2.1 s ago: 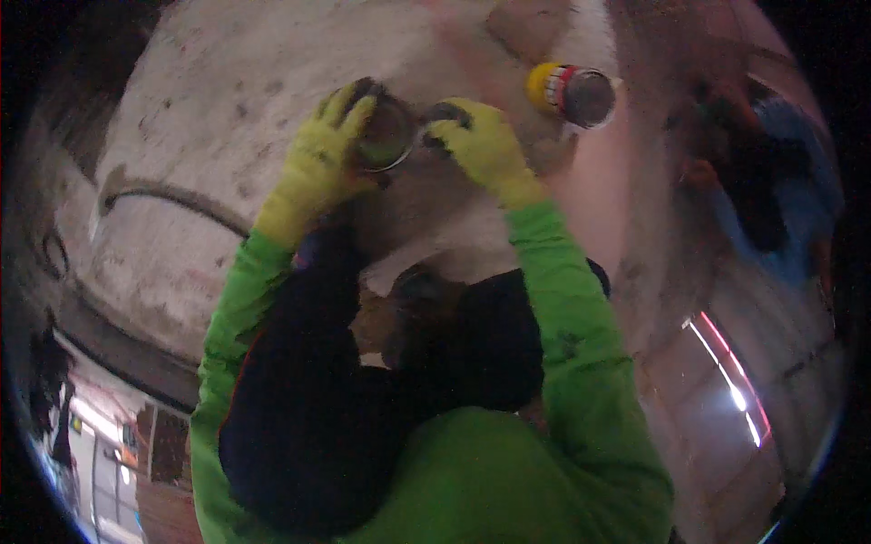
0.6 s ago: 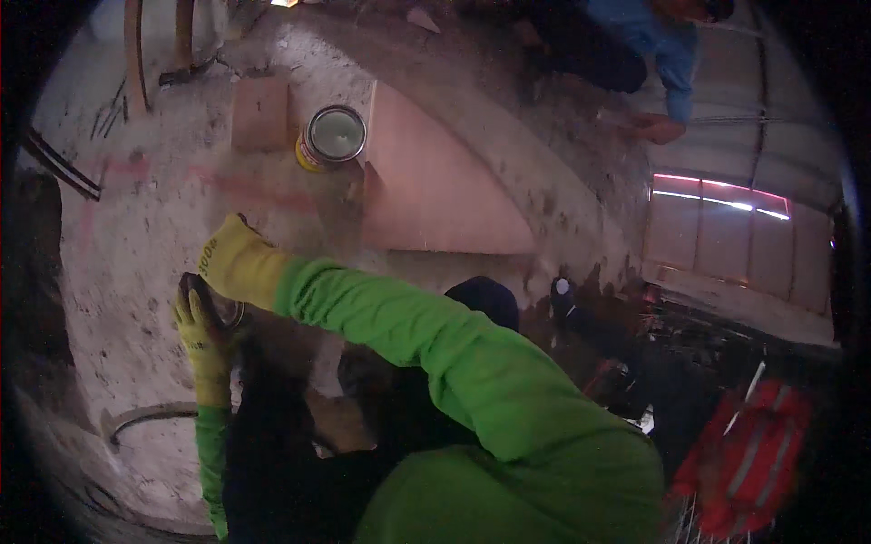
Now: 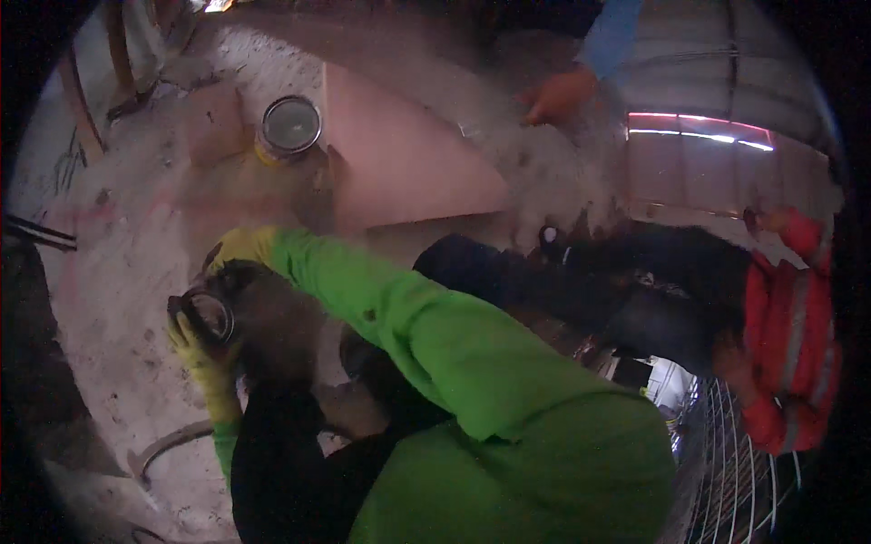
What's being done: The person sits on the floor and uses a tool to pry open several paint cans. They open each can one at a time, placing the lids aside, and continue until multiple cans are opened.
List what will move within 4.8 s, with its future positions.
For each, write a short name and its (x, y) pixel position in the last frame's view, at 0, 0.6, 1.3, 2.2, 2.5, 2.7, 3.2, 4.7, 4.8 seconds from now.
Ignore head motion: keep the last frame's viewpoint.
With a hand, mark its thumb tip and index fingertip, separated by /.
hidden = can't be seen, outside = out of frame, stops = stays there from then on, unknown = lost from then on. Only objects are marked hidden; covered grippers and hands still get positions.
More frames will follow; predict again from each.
small metal prying nail: hidden (212, 285) hidden hidden hidden (239, 284) hidden hidden hidden
left hand: (233, 324)/(178, 301) (238, 338)/(178, 296) (239, 324)/(174, 305) (230, 316)/(201, 291) (243, 316)/(204, 287) (237, 341)/(199, 297) (240, 331)/(197, 301) (229, 309)/(197, 280) (226, 310)/(195, 281)
right hand: (205, 289)/(211, 281) (220, 281)/(213, 263) (227, 297)/(221, 276) (231, 297)/(224, 274) (235, 255)/(232, 263) (240, 277)/(240, 266) (234, 289)/(220, 270) (228, 268)/(228, 264) (225, 272)/(222, 267)

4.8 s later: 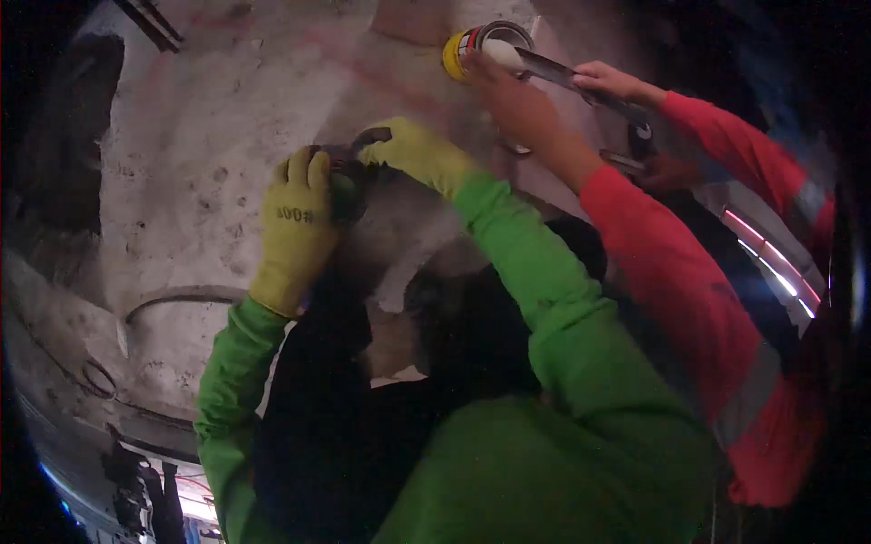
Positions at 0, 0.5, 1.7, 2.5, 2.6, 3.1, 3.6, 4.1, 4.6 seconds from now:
blue epoxy can: (342, 182) (350, 180) (342, 180) (337, 182) (339, 181) (348, 182) (342, 177) (345, 160) (326, 158)
left hand: (340, 199)/(325, 154) (335, 202)/(331, 150) (337, 208)/(326, 155) (338, 212)/(321, 163) (339, 212)/(322, 161) (329, 209)/(337, 162) (313, 201)/(325, 156) (322, 199)/(322, 161) (339, 206)/(346, 185)
right hand: (361, 162)/(356, 154) (369, 156)/(365, 154) (361, 160)/(357, 165) (370, 176)/(359, 180) (374, 183)/(370, 176) (369, 201)/(377, 176) (353, 196)/(347, 202) (365, 187)/(347, 186) (359, 198)/(344, 186)

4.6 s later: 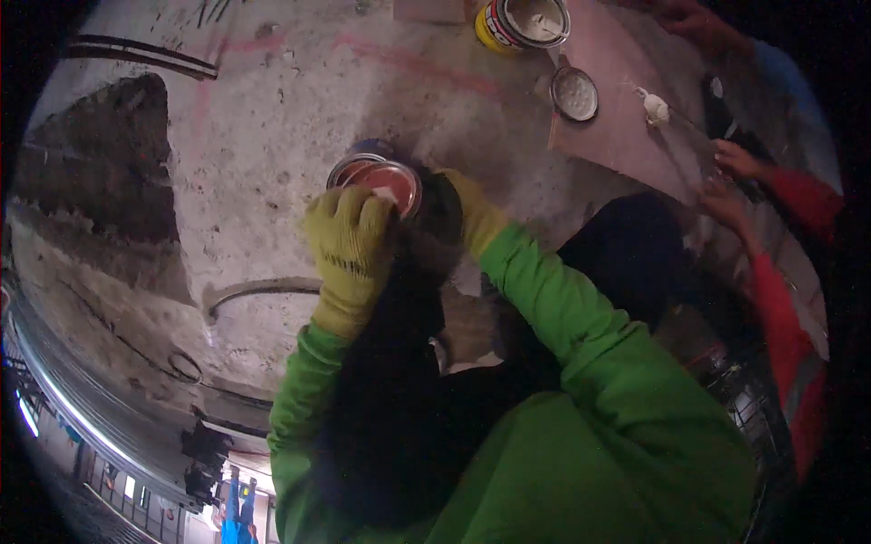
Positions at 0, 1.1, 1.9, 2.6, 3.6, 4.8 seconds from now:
blue epoxy can: (365, 169) (372, 179) (560, 208) (557, 191) stops
metal lid with red residue: (385, 190) (293, 145) (293, 145) (293, 145) (336, 126) (391, 160)
left hand: (382, 214)/(381, 195) (303, 206)/(310, 186) (505, 199)/(510, 184) (315, 185)/(255, 163) (348, 148)/(311, 97) (403, 192)/(382, 126)
right hand: (411, 199)/(396, 189) (429, 134)/(419, 132) (572, 229)/(569, 218) (629, 210)/(617, 206) (493, 258)/(490, 236) (459, 199)/(460, 187)

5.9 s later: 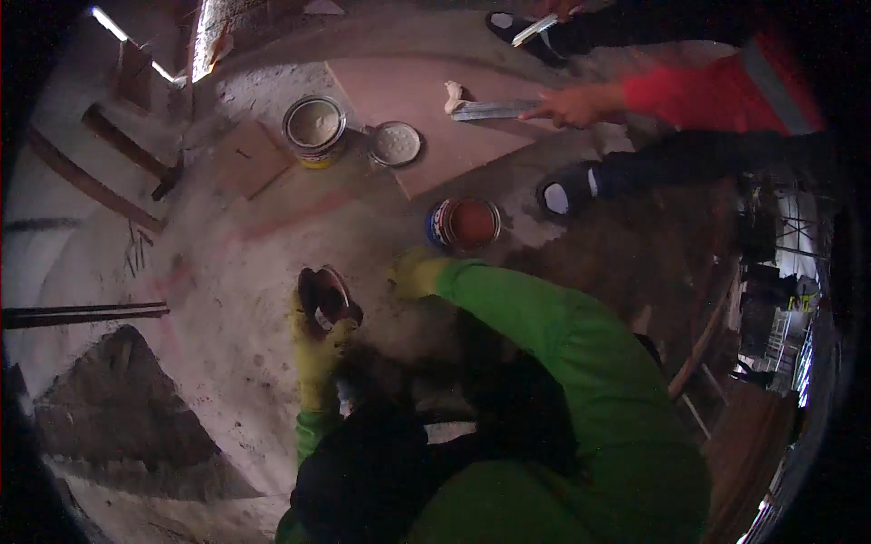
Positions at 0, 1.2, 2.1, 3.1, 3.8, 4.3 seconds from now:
metal lid with red residue: (332, 298) (279, 217) (294, 262) (176, 175) (183, 210) (187, 213)
left hand: (347, 314)/(307, 276) (321, 228)/(258, 202) (312, 286)/(266, 241) (191, 181)/(171, 159) (194, 206)/(167, 198) (200, 208)/(170, 203)
right hand: (398, 290)/(397, 277) (508, 144)/(483, 129) (340, 251)/(328, 233) (325, 244)/(322, 231) (335, 238)/(335, 227) (339, 230)/(345, 222)

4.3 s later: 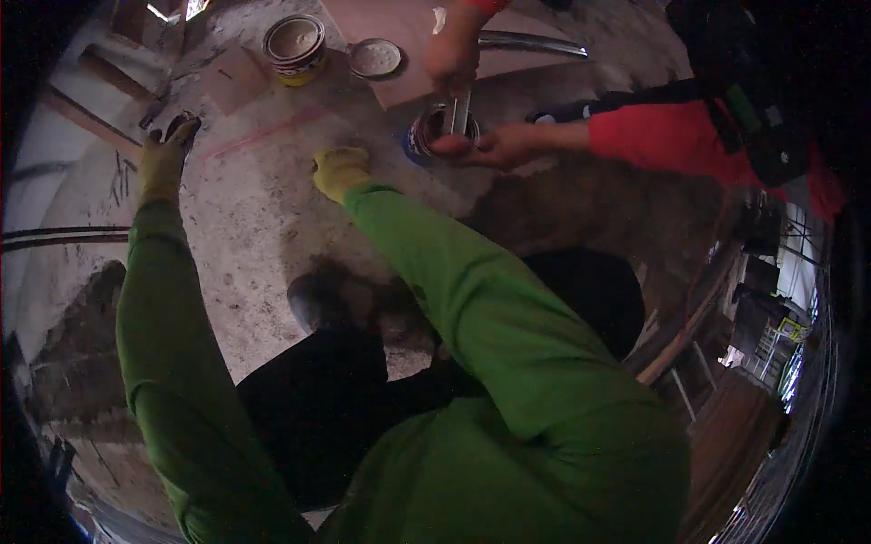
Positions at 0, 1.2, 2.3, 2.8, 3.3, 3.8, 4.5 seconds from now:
metal lid with red residue: (180, 132) (202, 112) (225, 94) (223, 118) (213, 140) (227, 124) (225, 117)
metal lid with cream residue: (374, 57) (374, 57) (374, 57) (387, 55) (385, 79) (395, 75) (279, 43)
left hand: (193, 125)/(165, 124) (219, 111)/(184, 114) (241, 88)/(203, 93) (232, 119)/(206, 113) (229, 133)/(200, 129) (238, 125)/(201, 120) (241, 118)/(210, 112)
right hand: (333, 149)/(340, 140) (338, 178)/(339, 143) (362, 152)/(370, 151) (352, 88)/(363, 83) (358, 120)/(378, 93) (367, 104)/(378, 98) (295, 67)/(302, 34)

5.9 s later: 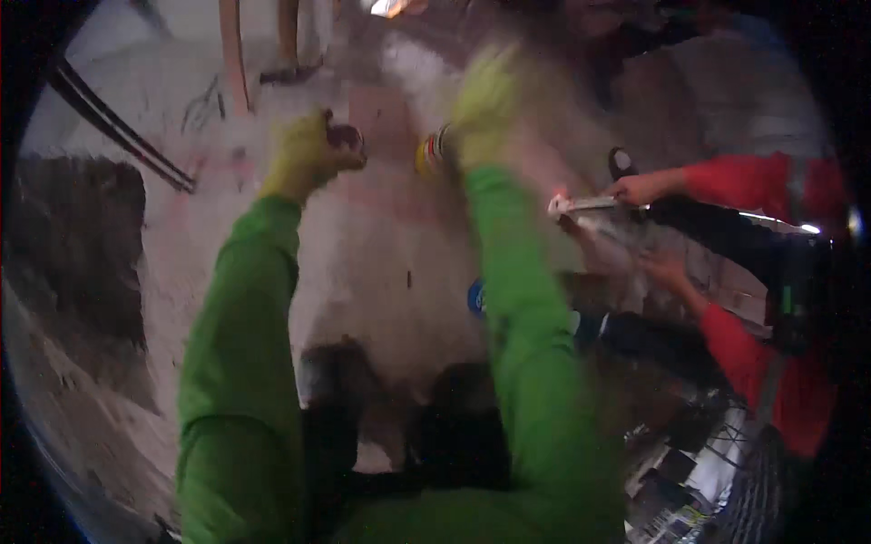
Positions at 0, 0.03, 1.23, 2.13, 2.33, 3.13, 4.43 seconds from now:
metal lid with red residue: (344, 141) (349, 142) (353, 115) (370, 102) (335, 117) (584, 242) (522, 317)
yellow epoxy can: (434, 155) (434, 155) (434, 155) (434, 155) (437, 162) (415, 268) (415, 268)
left hand: (363, 154)/(339, 115) (365, 154)/(340, 113) (377, 138)/(351, 99) (380, 122)/(359, 81) (359, 129)/(340, 87) (547, 272)/(618, 191) (539, 209)/(566, 258)
right hand: (446, 99)/(475, 82) (445, 97)/(473, 82) (494, 90)/(530, 71) (450, 106)/(493, 88) (436, 153)/(471, 112) (511, 316)/(510, 261) (505, 341)/(559, 295)

